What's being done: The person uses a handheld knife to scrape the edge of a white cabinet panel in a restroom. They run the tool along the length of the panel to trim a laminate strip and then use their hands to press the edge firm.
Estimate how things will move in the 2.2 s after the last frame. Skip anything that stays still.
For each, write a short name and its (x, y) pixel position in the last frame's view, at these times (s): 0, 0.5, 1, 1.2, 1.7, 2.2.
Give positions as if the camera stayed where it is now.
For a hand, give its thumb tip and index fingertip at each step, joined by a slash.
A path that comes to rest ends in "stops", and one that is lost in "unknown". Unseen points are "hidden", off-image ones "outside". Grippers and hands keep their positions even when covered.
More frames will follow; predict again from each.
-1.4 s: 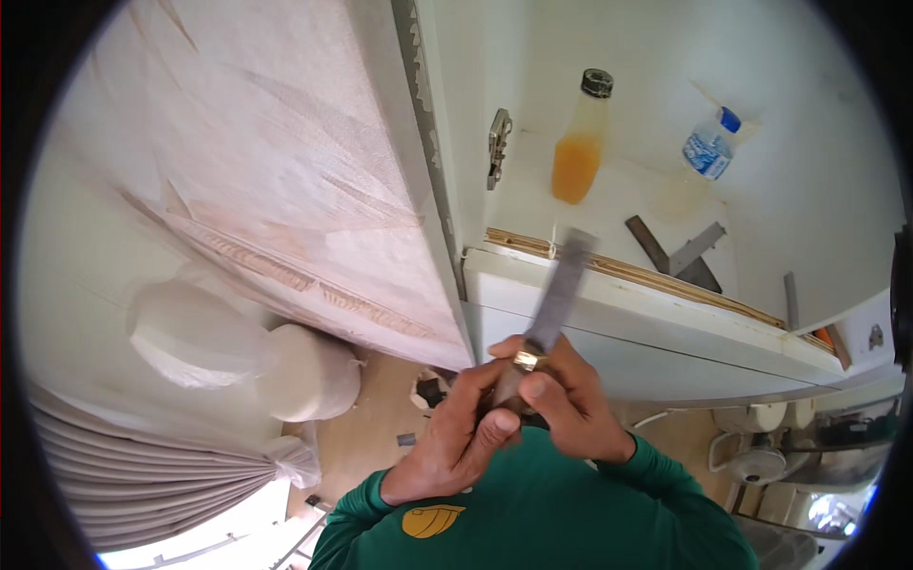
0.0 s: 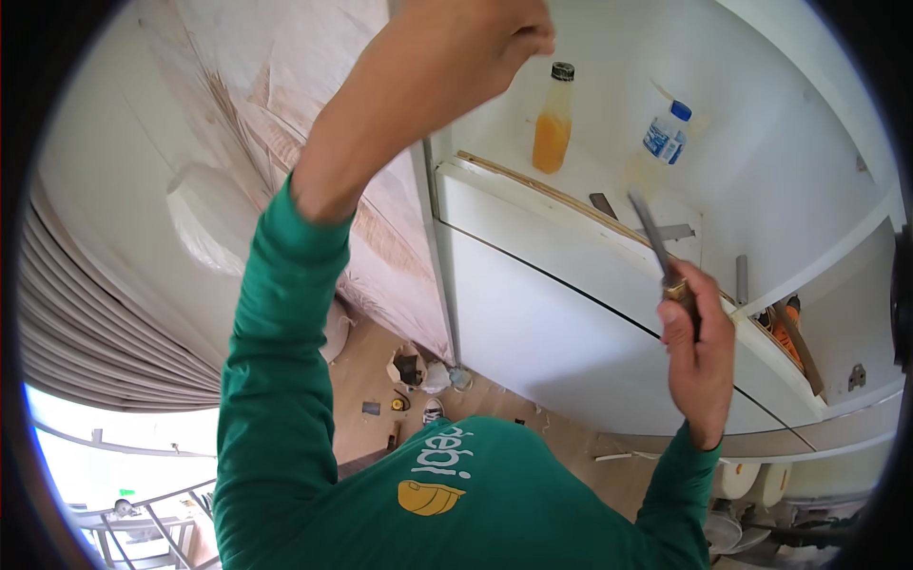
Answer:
wooden-handled flat-blade knife: (668, 269) (582, 182) (576, 175) (580, 171) (554, 174) (545, 170)
left hand: (524, 49)/(520, 49) (417, 355)/(427, 340) (459, 335)/(460, 314) (478, 323)/(488, 298) (537, 220)/(460, 189) (548, 165)/(438, 178)
right hand: (664, 303)/(671, 268) (603, 203)/(590, 170) (589, 191)/(580, 160) (594, 182)/(580, 157) (577, 185)/(545, 155) (573, 180)/(547, 160)

